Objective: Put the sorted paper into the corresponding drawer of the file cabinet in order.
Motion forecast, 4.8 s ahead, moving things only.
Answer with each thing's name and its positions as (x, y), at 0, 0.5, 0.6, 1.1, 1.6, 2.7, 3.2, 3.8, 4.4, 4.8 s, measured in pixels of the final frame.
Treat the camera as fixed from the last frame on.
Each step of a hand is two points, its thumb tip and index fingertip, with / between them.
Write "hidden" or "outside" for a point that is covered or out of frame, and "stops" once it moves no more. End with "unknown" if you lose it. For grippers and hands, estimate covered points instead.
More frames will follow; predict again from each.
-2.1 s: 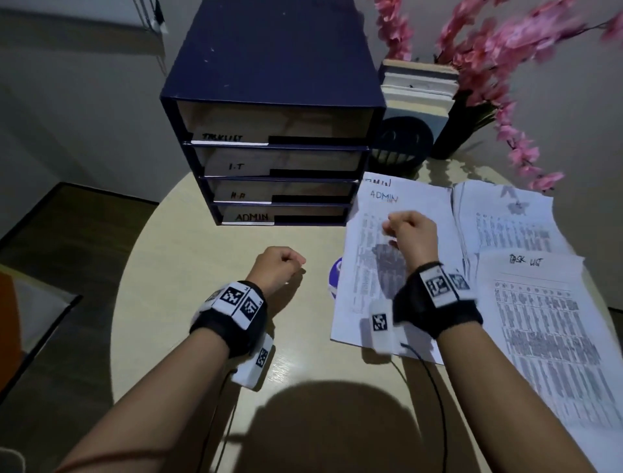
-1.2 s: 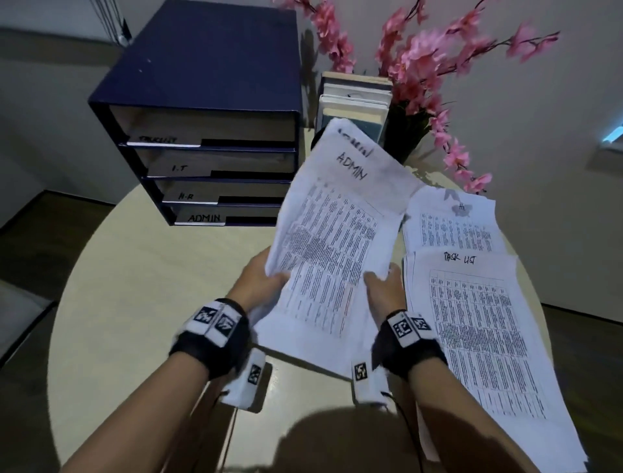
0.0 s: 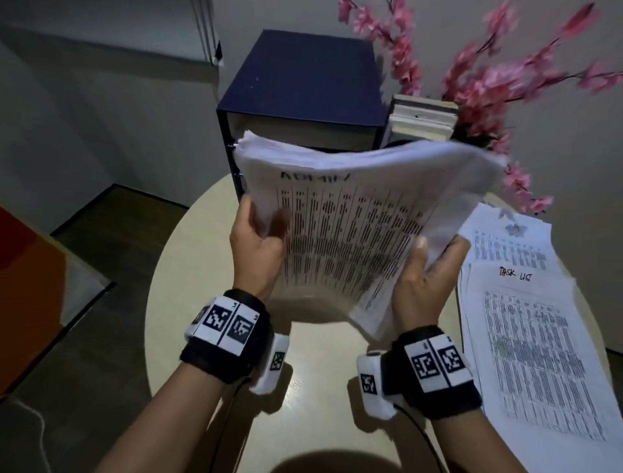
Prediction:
paper stack marked ADMIN: (350, 234) (325, 258) (314, 256) (292, 259) (291, 222) hidden hidden hidden hidden hidden
paper stack marked TASK LIST: (540, 361) (540, 361) (540, 361) (540, 361) (540, 361) (520, 362) (423, 329) (424, 248) (374, 249) (314, 256)
left hand: (290, 209)/(278, 193) (268, 229)/(249, 201) (263, 241)/(255, 206) (247, 277)/(255, 256) (253, 236)/(262, 224) (443, 289)/(442, 289) (405, 277)/(408, 259) (396, 210)/(395, 201) (326, 209)/(322, 200) (263, 185)/(269, 161)
right hand: (422, 239)/(432, 235) (378, 257)/(380, 241) (366, 261)/(368, 250) (336, 258)/(337, 263) (325, 243)/(323, 240) (550, 319)/(587, 326) (467, 302)/(489, 300) (475, 256)/(467, 240) (414, 260)/(433, 242) (374, 217)/(367, 216)

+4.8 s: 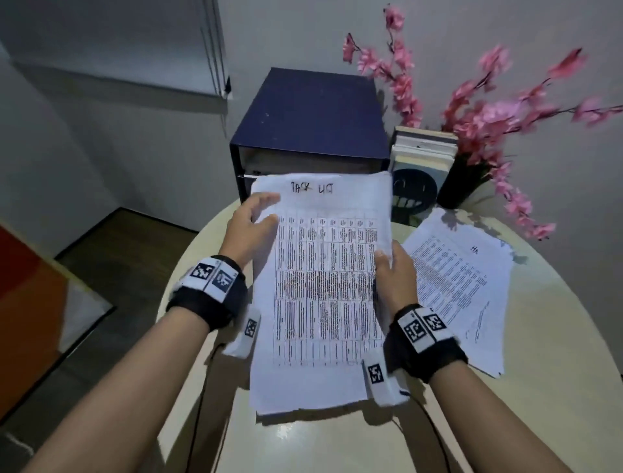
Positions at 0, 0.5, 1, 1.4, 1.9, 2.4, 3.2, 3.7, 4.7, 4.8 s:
paper stack marked TASK LIST: (323, 285) (313, 222) (305, 189) hidden hidden hidden hidden hidden hidden hidden
paper stack marked HR: (453, 283) (453, 283) (453, 283) (453, 283) (453, 283) (444, 281) (447, 207) (336, 287) (307, 247) (310, 252)
left hand: (274, 216)/(279, 192) (267, 223)/(252, 200) (259, 189)/(254, 168) (271, 208)/(277, 204) (365, 261)/(364, 259) (411, 295)/(385, 283) (388, 205)/(381, 191) (273, 234)/(276, 201) (257, 261)/(271, 244) (269, 252)/(280, 234)
right hand: (382, 245)/(375, 244) (360, 200)/(358, 202) (354, 220)/(356, 221) (337, 175)/(330, 173) (484, 308)/(474, 310) (473, 312)/(472, 301) (460, 255)/(478, 243) (382, 252)/(378, 249) (331, 269)/(330, 266) (340, 283)/(337, 274)

